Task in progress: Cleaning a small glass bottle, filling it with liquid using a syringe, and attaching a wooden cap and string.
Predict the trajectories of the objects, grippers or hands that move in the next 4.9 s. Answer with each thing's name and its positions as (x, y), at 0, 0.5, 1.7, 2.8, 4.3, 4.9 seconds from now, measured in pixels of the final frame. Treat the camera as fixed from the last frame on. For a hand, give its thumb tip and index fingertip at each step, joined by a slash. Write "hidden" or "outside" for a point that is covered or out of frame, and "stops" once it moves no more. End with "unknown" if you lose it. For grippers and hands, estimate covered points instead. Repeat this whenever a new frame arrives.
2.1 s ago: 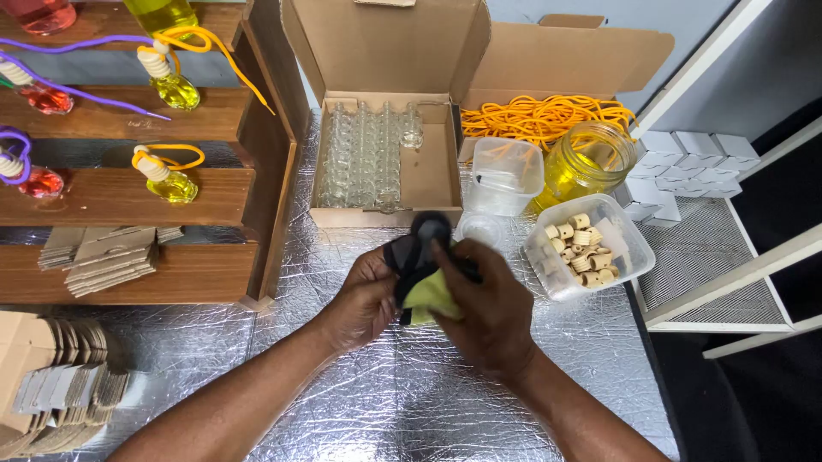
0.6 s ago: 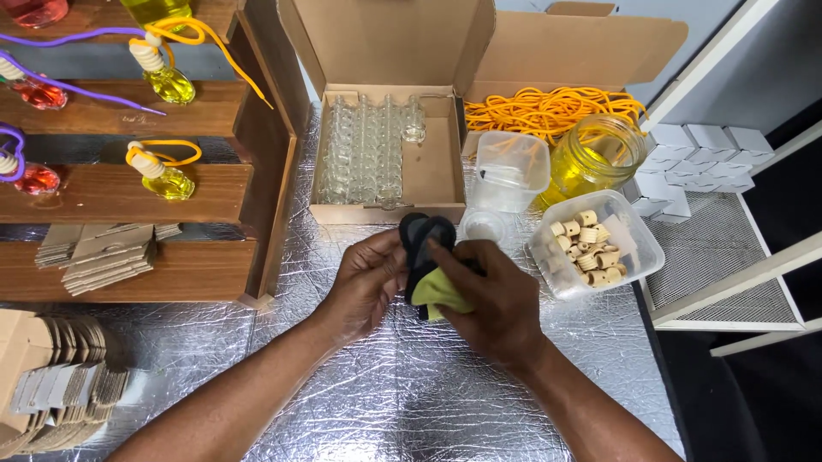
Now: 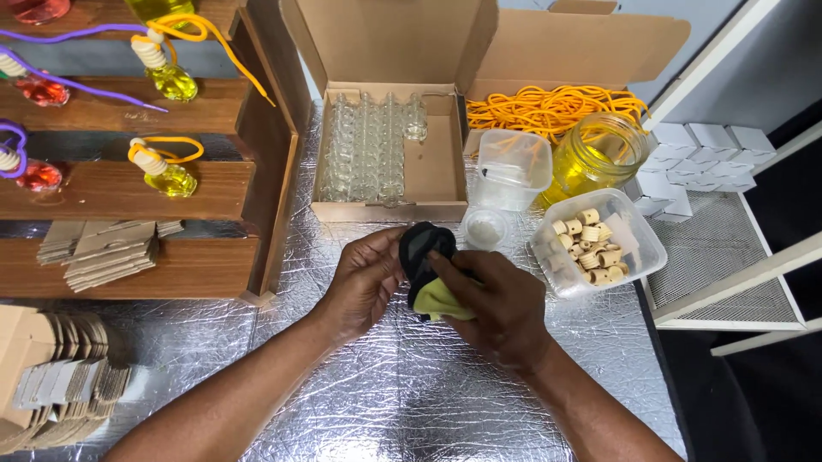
left hand: (408, 243)/(421, 221) (414, 254)/(427, 242) (429, 279)/(447, 247) (408, 253)/(416, 228) (416, 259)/(417, 235) (439, 289)/(450, 271)
right hand: (441, 300)/(430, 262) (437, 303)/(423, 259) (451, 271)/(451, 234) (431, 293)/(421, 260) (442, 277)/(439, 247) (443, 273)/(443, 247)

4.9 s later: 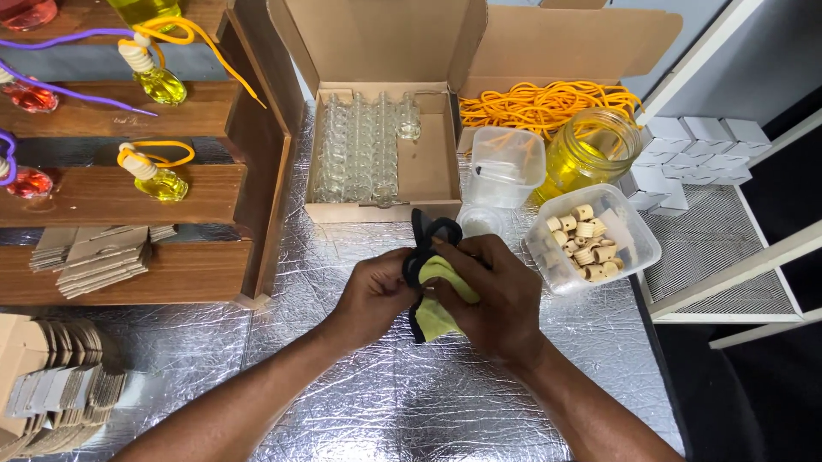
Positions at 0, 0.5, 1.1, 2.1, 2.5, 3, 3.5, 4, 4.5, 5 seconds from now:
green and black cloth: (434, 277) (428, 278) (431, 279) (430, 276) (432, 269) (438, 271) (449, 268) (425, 285) (438, 279) (427, 282)
left hand: (432, 288)/(442, 269) (420, 267)/(423, 230) (420, 284)/(429, 244) (418, 271)/(431, 246) (400, 255)/(418, 235) (390, 245)/(412, 230) (391, 241)/(416, 223) (389, 242)/(400, 223) (389, 241)/(400, 221) (400, 249)/(416, 229)
right hand: (434, 271)/(433, 246) (429, 286)/(424, 250) (431, 286)/(427, 252) (437, 303)/(431, 263) (441, 292)/(436, 252) (447, 275)/(436, 242) (459, 253)/(458, 229) (428, 294)/(417, 266) (443, 268)/(439, 249) (433, 301)/(420, 264)

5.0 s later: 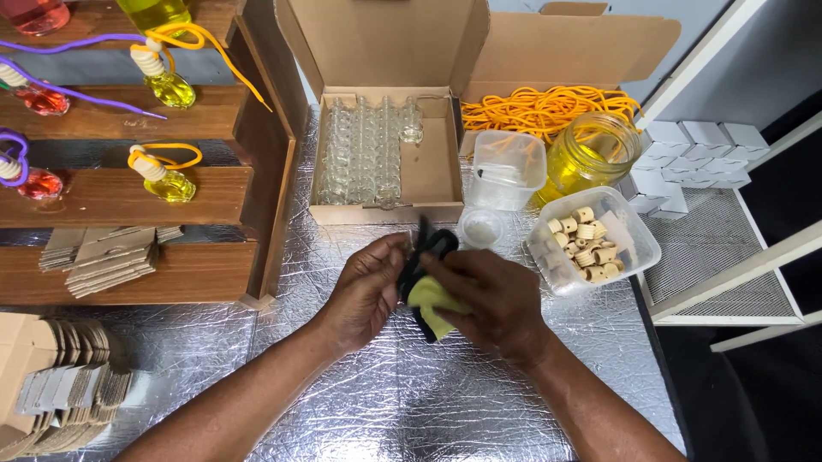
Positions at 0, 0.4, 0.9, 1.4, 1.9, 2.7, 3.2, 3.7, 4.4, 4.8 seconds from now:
green and black cloth: (430, 282) (439, 275) (434, 268) (429, 272) (431, 265) (437, 269) (426, 281) (438, 281) (431, 280) (449, 274)
left hand: (404, 250)/(419, 231) (417, 276)/(424, 243) (387, 240)/(411, 238) (380, 255)/(399, 246) (382, 253)/(403, 246) (404, 245)/(419, 220) (397, 240)/(407, 228) (386, 241)/(409, 228) (410, 258)/(422, 230) (403, 250)/(422, 223)
right hand: (436, 302)/(424, 264) (437, 290)/(436, 249) (437, 286)/(433, 252) (435, 295)/(419, 266) (447, 300)/(432, 259) (442, 285)/(435, 248) (432, 295)/(422, 264) (438, 275)/(436, 251) (436, 294)/(425, 262) (457, 260)/(456, 236)

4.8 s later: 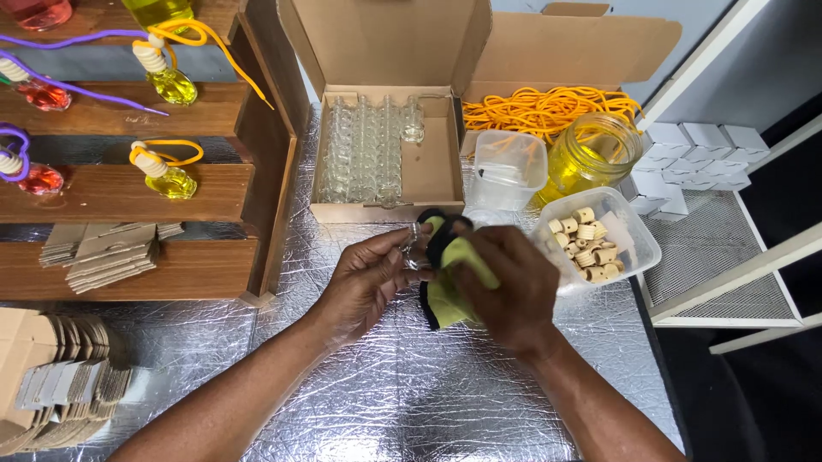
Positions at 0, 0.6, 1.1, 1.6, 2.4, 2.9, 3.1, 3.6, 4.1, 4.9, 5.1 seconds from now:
green and black cloth: (451, 272) (446, 273) (442, 278) (426, 282) (446, 279) (431, 326) (428, 325) (429, 321) (426, 306) (439, 337) (433, 345)
small clear glass bottle: (417, 249) (416, 247) (412, 246) (408, 244) (418, 248) (425, 265) (420, 256) (431, 259) (443, 251) (419, 264) (418, 270)
left hand: (405, 248)/(425, 222) (400, 246)/(417, 223) (414, 255)/(423, 233) (397, 244)/(411, 229) (400, 254)/(416, 233) (429, 284)/(428, 245) (426, 274)/(415, 237) (420, 267)/(397, 218) (409, 250)/(408, 241) (432, 289)/(426, 259) (408, 262)/(408, 283)
right hand: (458, 258)/(458, 234) (449, 259)/(445, 232) (442, 274)/(437, 238) (432, 293)/(420, 256) (451, 258)/(448, 232) (447, 257)/(430, 259) (439, 268)/(452, 229) (446, 262)/(448, 256) (457, 249)/(461, 244) (437, 269)/(432, 258) (425, 284)/(425, 270)

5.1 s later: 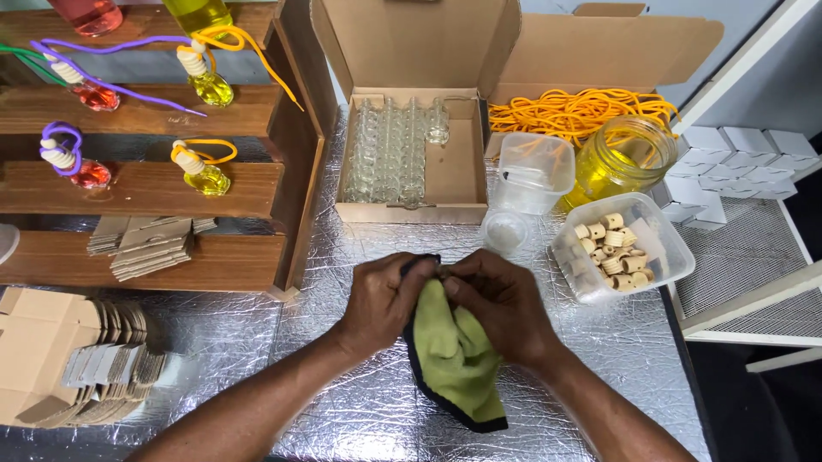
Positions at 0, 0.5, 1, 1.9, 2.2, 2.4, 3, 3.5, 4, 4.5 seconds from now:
green and black cloth: (453, 346) (451, 349) (453, 348) (452, 346) (449, 345) (456, 346) (447, 335) (443, 345) (440, 339) (441, 333)
left hand: (431, 263)/(430, 284) (452, 279)/(453, 263) (452, 285)/(446, 257) (431, 263)/(438, 254) (439, 265)/(444, 235) (440, 271)/(436, 269) (424, 249)/(415, 286) (430, 253)/(403, 295) (422, 246)/(399, 292) (416, 244)/(398, 289)
right hand: (447, 285)/(447, 272) (455, 272)/(449, 261) (457, 269)/(450, 257) (453, 282)/(440, 261) (455, 271)/(438, 257) (467, 269)/(455, 254) (456, 299)/(444, 259) (452, 277)/(454, 312) (450, 301)/(439, 286) (454, 299)/(438, 266)

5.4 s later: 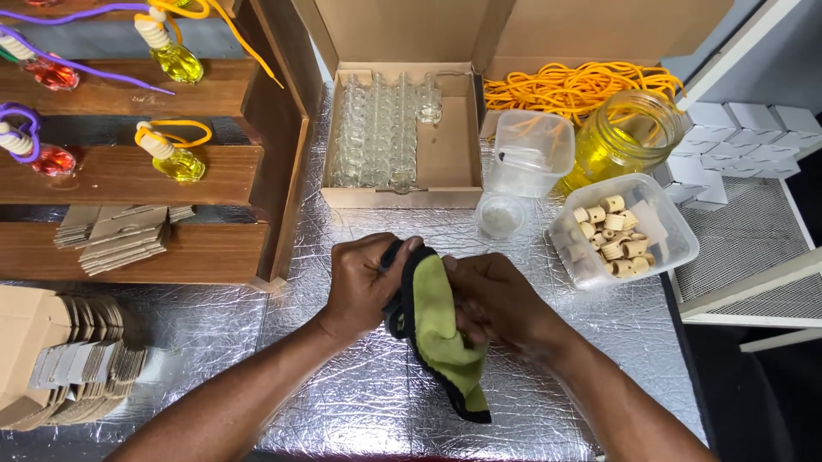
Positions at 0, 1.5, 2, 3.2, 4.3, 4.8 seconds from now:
small clear glass bottle: hidden hidden (461, 243) (443, 252) (465, 242) (453, 252)
left hand: (416, 236)/(391, 282) (415, 235)/(398, 280) (432, 250)/(402, 285) (440, 259)/(437, 237) (421, 274)/(423, 244) (420, 258)/(421, 256)
right hand: (449, 262)/(442, 303) (454, 258)/(438, 280) (483, 233)/(470, 235) (457, 274)/(455, 239) (472, 241)/(466, 225) (457, 255)/(457, 234)

